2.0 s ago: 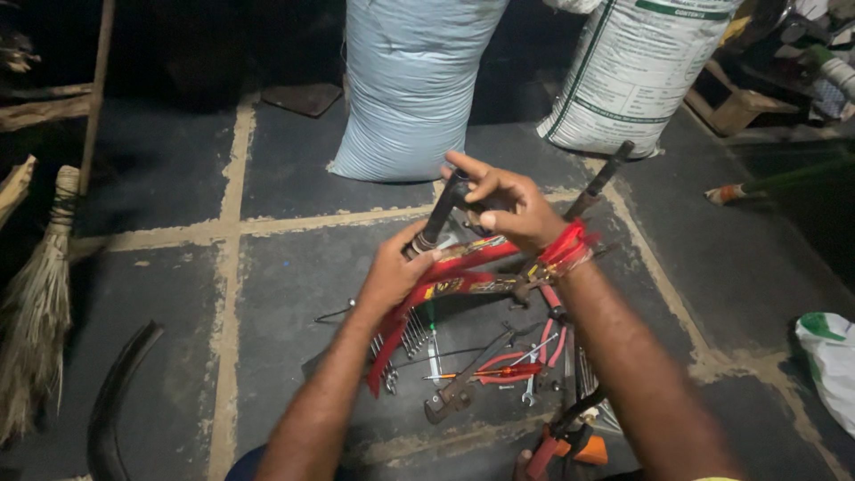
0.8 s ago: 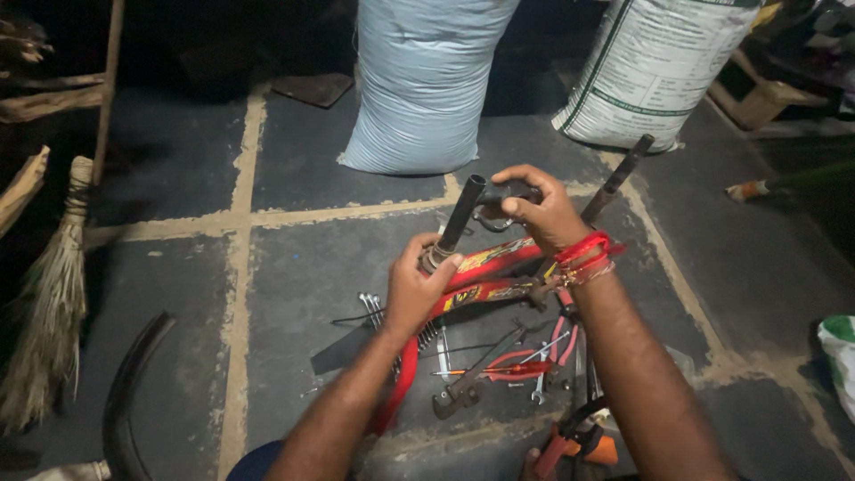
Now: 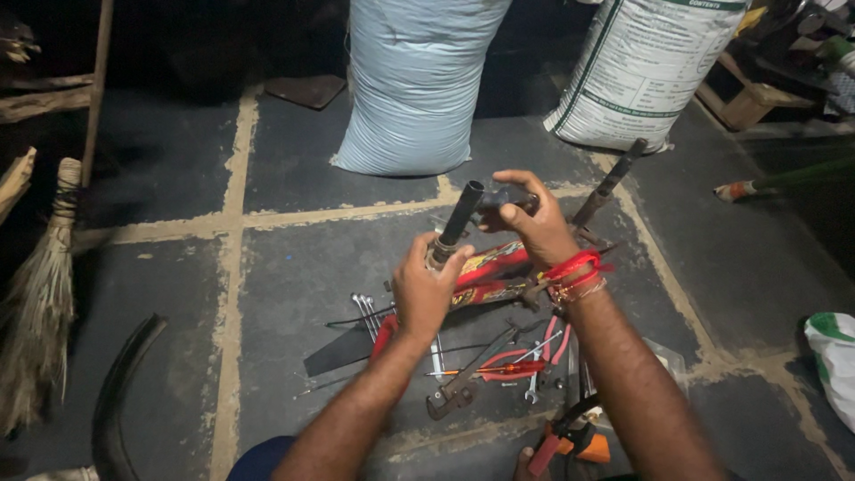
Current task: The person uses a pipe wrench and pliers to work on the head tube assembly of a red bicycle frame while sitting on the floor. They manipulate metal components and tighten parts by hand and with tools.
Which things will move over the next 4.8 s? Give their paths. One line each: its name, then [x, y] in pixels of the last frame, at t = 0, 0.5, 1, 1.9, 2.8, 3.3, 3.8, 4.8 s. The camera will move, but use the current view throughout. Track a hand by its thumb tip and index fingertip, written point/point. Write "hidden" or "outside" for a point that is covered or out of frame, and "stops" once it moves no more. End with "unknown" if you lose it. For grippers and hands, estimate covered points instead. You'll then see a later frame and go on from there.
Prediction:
red bicycle frame: [494, 270] [482, 267] [484, 270] [493, 244] [491, 257] [496, 258] [497, 252] [484, 243]
red bicycle fork: [385, 337] [378, 323] [367, 315] [366, 303] [365, 304] hidden hidden [387, 343]
black handlebar stem: [466, 204] [458, 197] [436, 191] [433, 184] [435, 182] [435, 181] [429, 180] [403, 171]
rusty pipe wrench: [462, 381] [462, 381] [462, 381] [462, 389] [521, 269] [539, 244] [480, 265] [453, 238]
left hand: [469, 250]/[440, 239] [458, 242]/[436, 229] [437, 236]/[416, 224] [434, 228]/[415, 210] [432, 228]/[417, 204] [425, 227]/[411, 202] [417, 222]/[401, 196] [375, 223]/[386, 201]
right hand: [504, 206]/[498, 177] [505, 197]/[485, 184] [497, 217]/[465, 209] [486, 376]/[484, 365] [521, 329]/[510, 313] [536, 291]/[521, 283] [493, 304]/[473, 298] [477, 298]/[475, 297]

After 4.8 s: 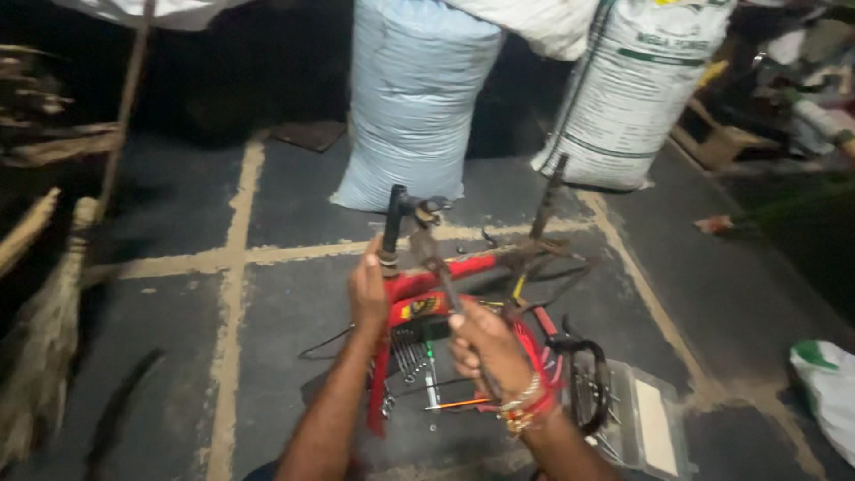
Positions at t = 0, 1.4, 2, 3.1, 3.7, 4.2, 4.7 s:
black handlebar stem: [397, 210] [399, 226] [401, 220] [394, 231] [395, 234] [401, 239] [403, 237]
rusty pipe wrench: [438, 267] [462, 319] [472, 320] [483, 323] [473, 314] [473, 314] [465, 351]
left hand: [371, 256]/[381, 237] [394, 259]/[398, 251] [381, 256]/[391, 251] [378, 268]/[386, 271] [392, 295]/[389, 272] [388, 299]/[393, 277] [411, 321]/[396, 274]
right hand: [463, 324]/[461, 323] [471, 372]/[461, 348] [475, 360]/[480, 358] [497, 359]/[505, 359] [484, 348]/[494, 354] [482, 351]/[486, 352] [484, 364]/[490, 345]

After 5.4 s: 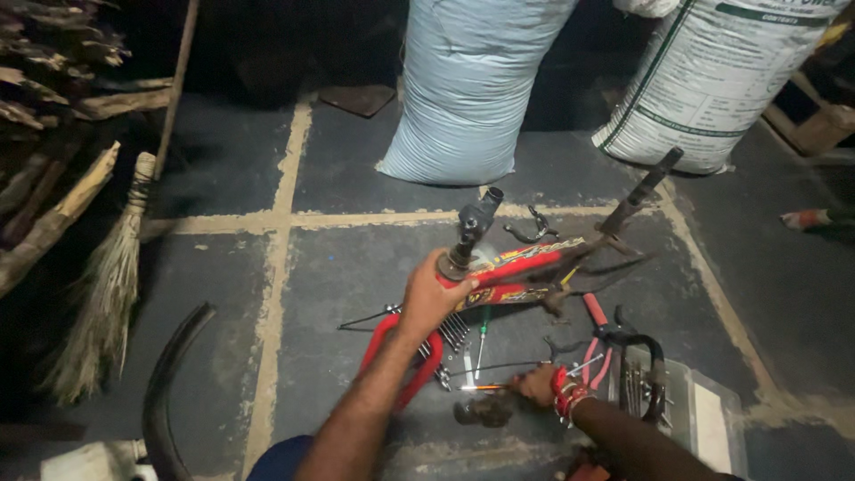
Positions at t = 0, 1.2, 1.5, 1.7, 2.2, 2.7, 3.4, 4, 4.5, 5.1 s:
red bicycle frame: [528, 270] [560, 264] [578, 262] [514, 288] [546, 259] [525, 273] [512, 275] stops
red bicycle fork: [421, 354] [389, 329] [423, 356] [427, 349] [416, 344] [435, 345] stops
black handlebar stem: [477, 220] [494, 236] [495, 238] [495, 236] [465, 219] [483, 222] [479, 215] stops
left hand: [475, 283]/[456, 259] [483, 279]/[466, 257] [480, 297]/[475, 259] [478, 288]/[471, 260] [474, 259]/[462, 240] [476, 293]/[465, 243] [474, 276]/[456, 250] [468, 272]/[452, 245] [460, 279]/[456, 243] [458, 276]/[451, 245]
right hand: [525, 393]/[512, 378] [467, 240]/[483, 229] [472, 262]/[481, 230] [477, 267]/[479, 224] [483, 258]/[484, 219] [518, 200]/[508, 190] [504, 230]/[507, 196] [504, 223]/[505, 194] [503, 226]/[505, 199] [498, 235]/[497, 209]

